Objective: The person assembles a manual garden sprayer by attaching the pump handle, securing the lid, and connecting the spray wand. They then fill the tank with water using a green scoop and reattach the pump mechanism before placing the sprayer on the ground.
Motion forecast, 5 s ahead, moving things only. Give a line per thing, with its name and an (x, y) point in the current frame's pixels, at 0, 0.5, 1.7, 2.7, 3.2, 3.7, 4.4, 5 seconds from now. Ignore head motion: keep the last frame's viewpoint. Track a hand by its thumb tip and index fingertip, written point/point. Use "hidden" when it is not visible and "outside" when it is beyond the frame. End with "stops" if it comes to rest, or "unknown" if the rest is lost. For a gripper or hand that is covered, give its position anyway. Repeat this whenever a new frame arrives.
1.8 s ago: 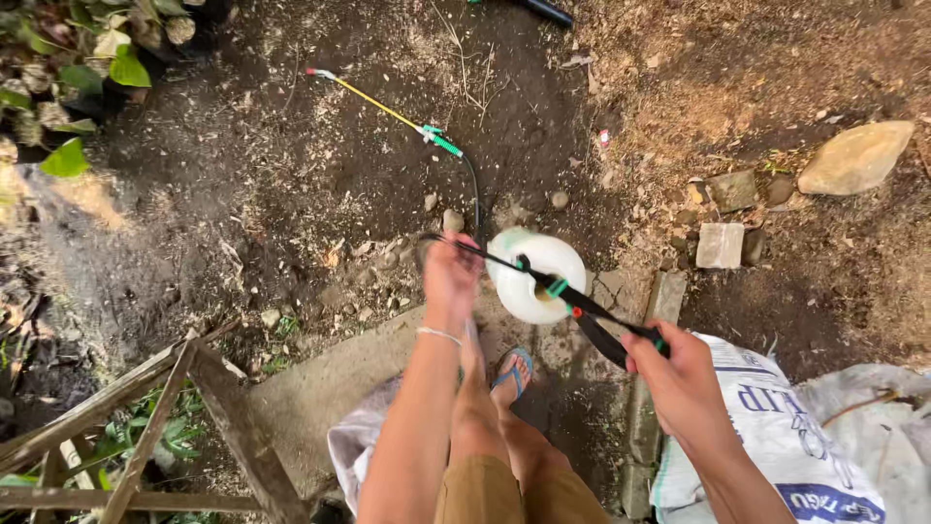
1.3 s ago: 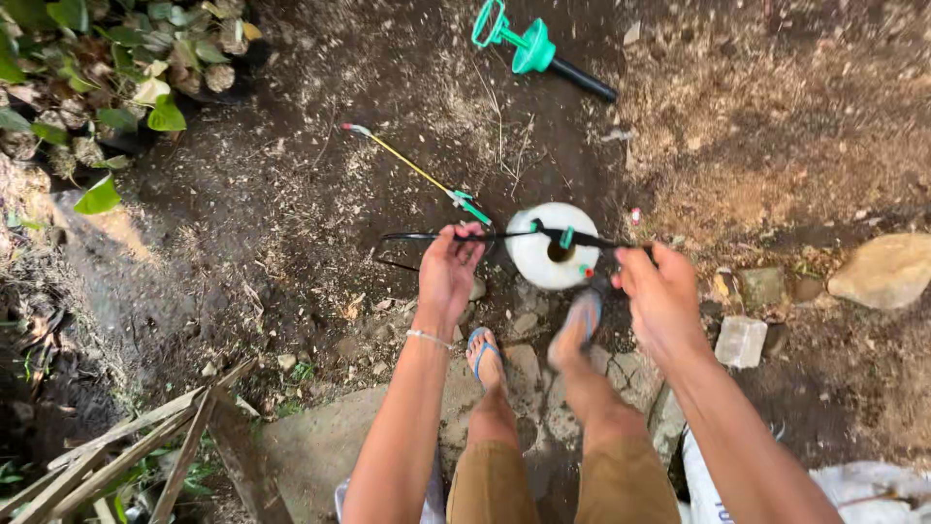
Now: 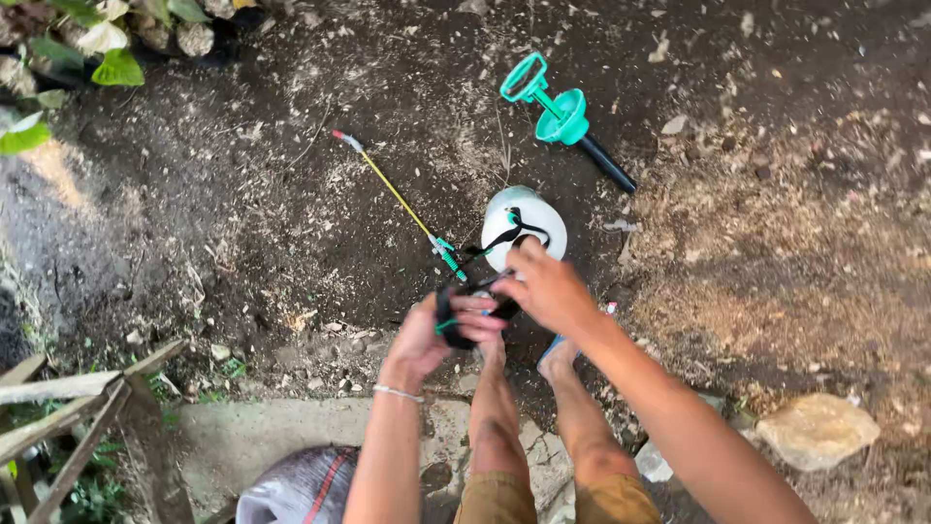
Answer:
yellow and green spray wand with hose: (404, 205) (404, 205) (382, 193) (411, 142) (507, 44) outside (401, 125) (341, 149)
left hand: (443, 287)/(479, 302) (421, 277)/(423, 278) (411, 276)/(414, 250) (376, 196)/(376, 189) (382, 226)/(382, 227) (449, 299)/(448, 305) (514, 283)/(489, 273) (522, 262)/(461, 235)
right hand: (501, 280)/(511, 264) (643, 140)/(633, 161) (429, 227)/(429, 234) (417, 207)/(425, 192) unknown

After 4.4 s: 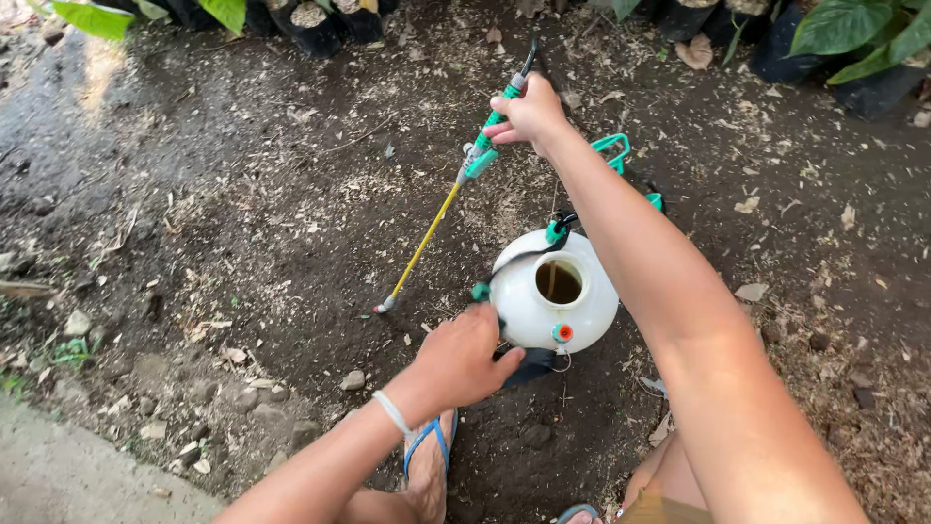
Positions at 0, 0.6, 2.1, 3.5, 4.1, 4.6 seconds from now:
green pump assembly with black cylinder: (640, 196) (640, 196) outside (586, 265) (600, 259) (580, 254)
yellow and green spray wand with hose: (455, 189) (384, 182) stops
left hand: (524, 354)/(492, 330) (546, 333)/(476, 273) (610, 162)/(594, 194) (522, 231)/(528, 222) (523, 218)/(522, 219) (513, 231)/(516, 226)
right hand: (495, 98)/(506, 93) (649, 267)/(677, 262) outside/(928, 103) (597, 237)/(591, 203) (600, 227)/(578, 187) (598, 218)/(571, 189)

